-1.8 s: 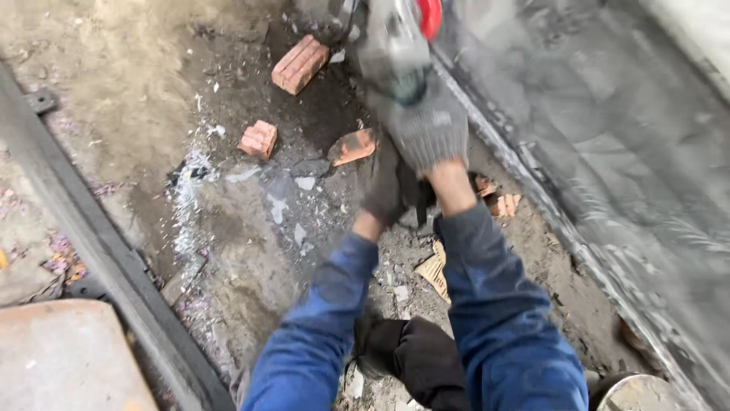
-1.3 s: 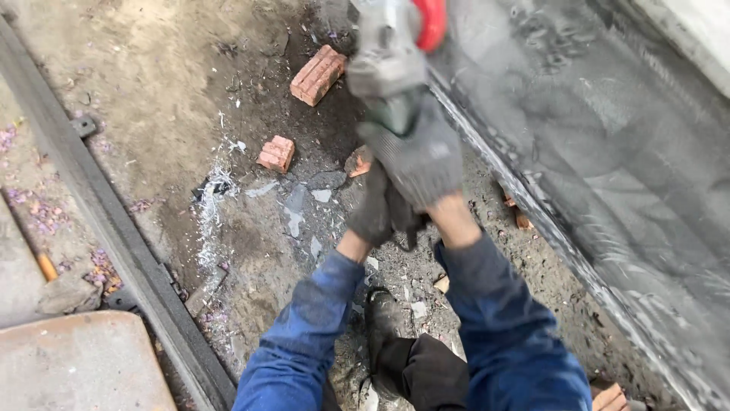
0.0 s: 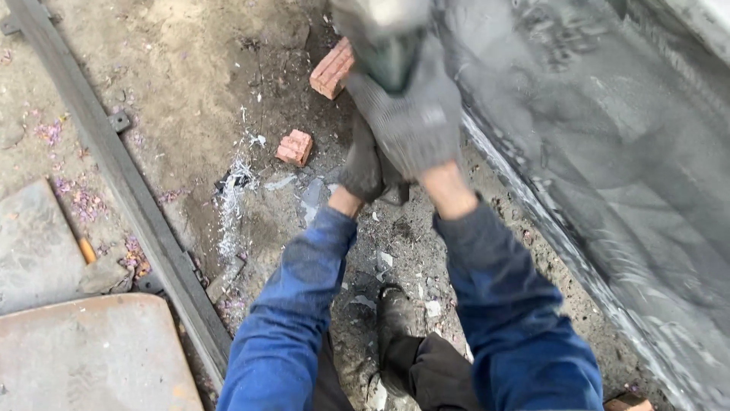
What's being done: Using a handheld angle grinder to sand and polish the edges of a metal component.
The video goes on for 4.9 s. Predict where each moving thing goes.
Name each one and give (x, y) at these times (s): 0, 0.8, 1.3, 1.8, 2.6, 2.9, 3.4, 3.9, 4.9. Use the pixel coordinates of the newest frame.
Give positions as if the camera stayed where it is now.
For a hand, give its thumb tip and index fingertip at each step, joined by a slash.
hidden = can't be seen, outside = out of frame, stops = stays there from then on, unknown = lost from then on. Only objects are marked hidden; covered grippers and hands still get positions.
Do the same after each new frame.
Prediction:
angle grinder with red cup wheel: (386, 48) (456, 92) (447, 93) (437, 96) (496, 163) (550, 207) outside outside outside
left hand: (355, 114)/(382, 92) (416, 161)/(416, 151) (420, 161)/(428, 149) (424, 156)/(442, 149) (461, 222)/(473, 229) (489, 254)/(499, 262) outside (712, 395)/outside outside
right hand: (348, 82)/(407, 27) (416, 129)/(467, 85) (412, 127)/(460, 86) (416, 135)/(458, 103) (450, 198)/(488, 167) (486, 235)/(532, 206) outside outside outside

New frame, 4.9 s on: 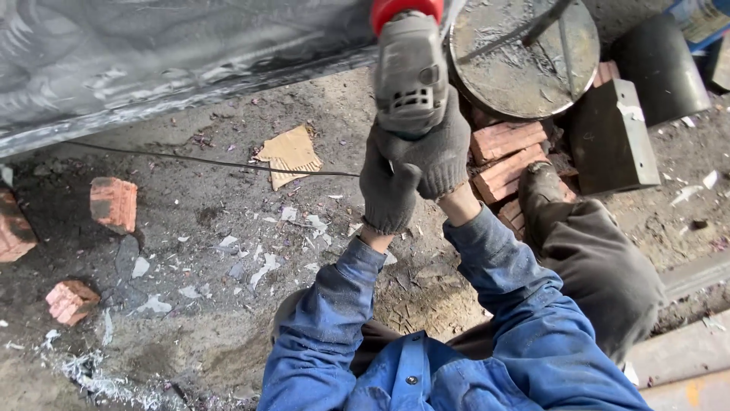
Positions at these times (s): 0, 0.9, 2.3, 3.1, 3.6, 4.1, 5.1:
angle grinder with red cup wheel: (411, 97) (311, 110) (391, 105) (406, 95) (364, 107) (414, 66) (432, 35)
left hand: (407, 160)/(388, 119) (332, 151)/(319, 121) (402, 140)/(386, 114) (415, 143)/(380, 110) (366, 157)/(337, 131) (391, 136)/(371, 119) (399, 108)/(405, 115)
right hand: (378, 130)/(417, 86) (323, 116)/(329, 79) (395, 116)/(408, 95) (386, 116)/(385, 103) (373, 124)/(357, 103) (379, 123)/(403, 77) (397, 85)/(431, 40)

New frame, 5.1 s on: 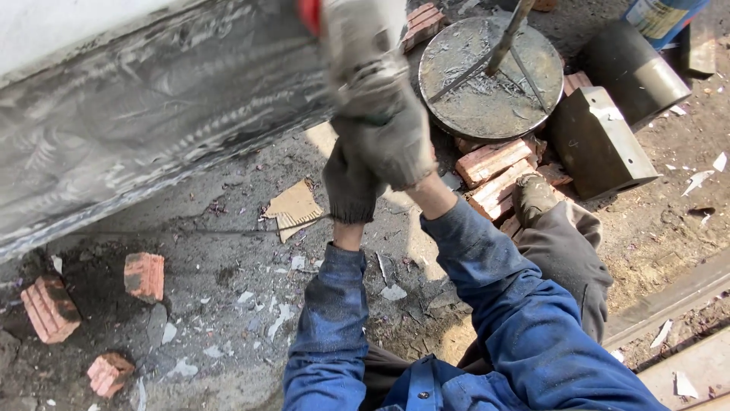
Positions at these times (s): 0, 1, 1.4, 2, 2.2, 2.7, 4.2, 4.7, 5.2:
angle grinder with red cup wheel: (365, 75) (298, 119) (333, 113) (254, 151) (349, 104) (264, 139) (429, 115) (475, 55) (464, 59)
left hand: (355, 140)/(367, 144) (346, 153)/(331, 146) (336, 165)/(333, 158) (323, 175)/(312, 157) (338, 166)/(323, 156) (296, 179)/(286, 167) (258, 190)/(216, 180) (343, 193)/(273, 218) (341, 235)/(298, 288)
right hand: (338, 123)/(359, 81) (284, 174)/(291, 117) (297, 169)/(305, 119) (254, 196)/(255, 124) (312, 151)/(316, 134) (248, 186)/(252, 135) (429, 120)/(410, 110) (477, 60)/(436, 59) (444, 60)/(408, 71)

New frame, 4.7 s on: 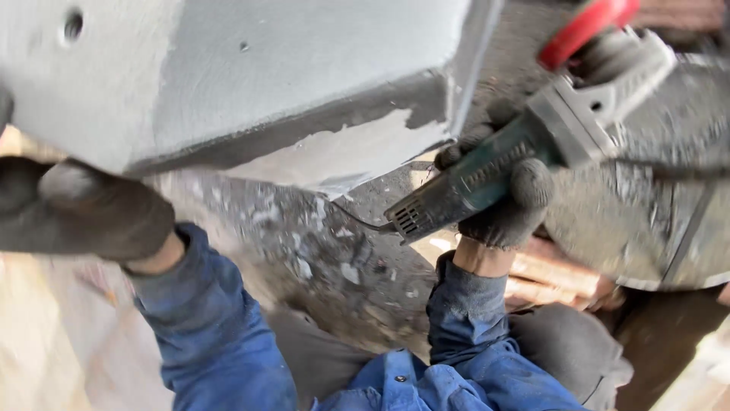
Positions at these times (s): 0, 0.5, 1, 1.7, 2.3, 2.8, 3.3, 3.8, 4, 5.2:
angle grinder with red cup wheel: (536, 143) (542, 130) (495, 140) (466, 194) (419, 195) (391, 174) (326, 203) (326, 196) (339, 195) (327, 186)
left hand: (86, 179)/(70, 139) (82, 210)/(1, 220) (133, 157)/(33, 166) (185, 88)/(100, 43) (398, 277)/(386, 232) (370, 251)/(366, 240) (324, 247)/(333, 226) (345, 262)/(332, 238) (361, 271)/(348, 240) (348, 268)/(342, 241)
right hand: (511, 154)/(493, 97) (494, 110)/(456, 82) (498, 144)/(472, 121) (441, 214)/(443, 172) (403, 263)/(416, 221) (375, 267)/(386, 209) (353, 290)/(357, 218) (361, 286)/(364, 210) (358, 281)/(360, 220) (355, 280)/(368, 200)

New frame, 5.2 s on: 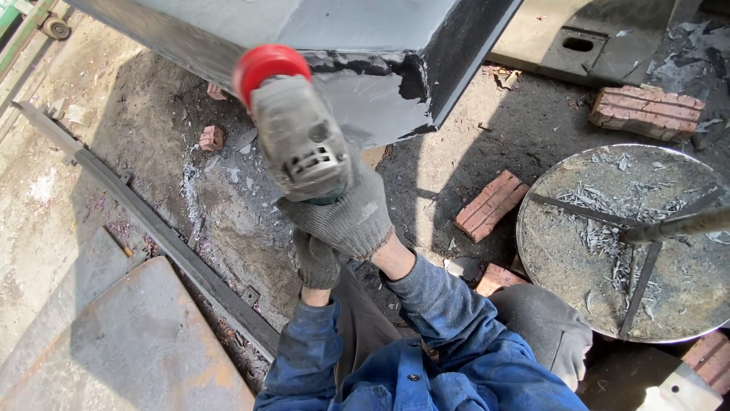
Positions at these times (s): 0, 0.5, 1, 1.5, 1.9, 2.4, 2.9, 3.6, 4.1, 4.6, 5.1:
angle grinder with red cup wheel: (303, 153) (334, 167) (313, 161) (315, 189) (327, 178) (337, 173) (323, 164) (325, 166) (336, 160) (339, 162) (361, 161)
left hand: (318, 231)/(325, 215) (321, 236)/(333, 233) (317, 234)/(318, 207) (324, 235)/(318, 215) (346, 233)/(324, 207) (319, 234)/(312, 205) (324, 229)/(319, 203) (323, 231)/(325, 207) (321, 229)/(311, 202) (317, 226)/(318, 201) (320, 213)/(327, 199)
right hand: (296, 215)/(319, 158) (303, 217)/(320, 171) (295, 215)/(318, 164) (298, 229)/(328, 169) (301, 223)/(338, 163) (312, 215)/(332, 172) (309, 209)/(343, 157) (309, 205)/(338, 162) (314, 206)/(338, 164) (317, 206)/(349, 162) (330, 201)/(348, 170)

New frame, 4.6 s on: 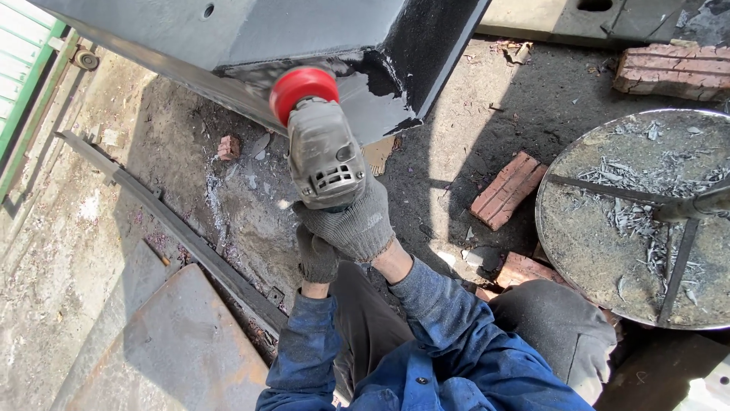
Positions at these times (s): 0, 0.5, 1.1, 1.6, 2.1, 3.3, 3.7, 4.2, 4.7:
angle grinder with red cup wheel: (326, 167) (349, 162) (347, 158) (326, 164) (342, 157) (332, 164) (349, 162) (356, 163) (324, 162)
left hand: (319, 231)/(320, 205) (318, 219)/(328, 202) (324, 216)/(331, 208) (320, 231)/(332, 198) (328, 224)/(338, 221) (321, 224)/(326, 226) (327, 229)/(330, 228) (330, 225)/(338, 219) (312, 215)/(330, 220)
right hand: (297, 218)/(326, 168) (314, 210)/(330, 175) (310, 207)/(330, 177) (306, 210)/(333, 165) (312, 203)/(334, 168) (307, 210)/(321, 183) (313, 214)/(325, 187) (323, 202)/(330, 185) (300, 210)/(310, 189)

